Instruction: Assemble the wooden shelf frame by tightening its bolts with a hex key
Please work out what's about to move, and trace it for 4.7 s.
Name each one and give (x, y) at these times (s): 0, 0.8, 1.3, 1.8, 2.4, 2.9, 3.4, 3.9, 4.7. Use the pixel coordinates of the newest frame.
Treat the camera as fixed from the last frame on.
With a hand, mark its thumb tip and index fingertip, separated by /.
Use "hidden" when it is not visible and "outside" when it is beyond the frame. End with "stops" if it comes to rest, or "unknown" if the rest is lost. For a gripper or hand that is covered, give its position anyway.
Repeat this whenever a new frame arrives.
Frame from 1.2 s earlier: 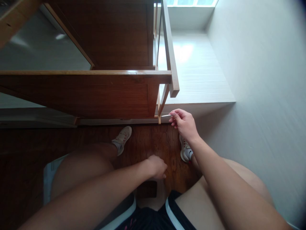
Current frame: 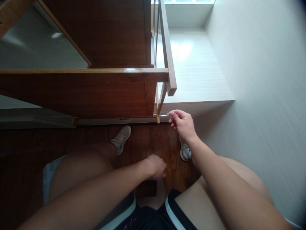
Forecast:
left hand: (167, 177)/(162, 170) (166, 178)/(162, 170) (168, 177)/(163, 170) (167, 175)/(163, 169) (167, 177)/(163, 170) (172, 144)/(170, 143) (157, 116)/(159, 118) (157, 116)/(159, 119) (163, 116)/(162, 120)

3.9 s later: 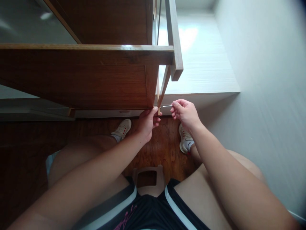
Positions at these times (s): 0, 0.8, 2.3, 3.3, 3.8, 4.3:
left hand: (158, 107)/(159, 111) (164, 108)/(163, 111) stops

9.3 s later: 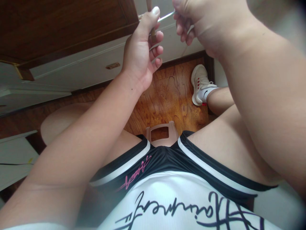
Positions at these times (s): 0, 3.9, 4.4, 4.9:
left hand: (158, 3)/(160, 20) (157, 9)/(163, 24) stops
right hand: (178, 2)/(181, 18) outside/(179, 32) (176, 6)/(180, 23) unknown

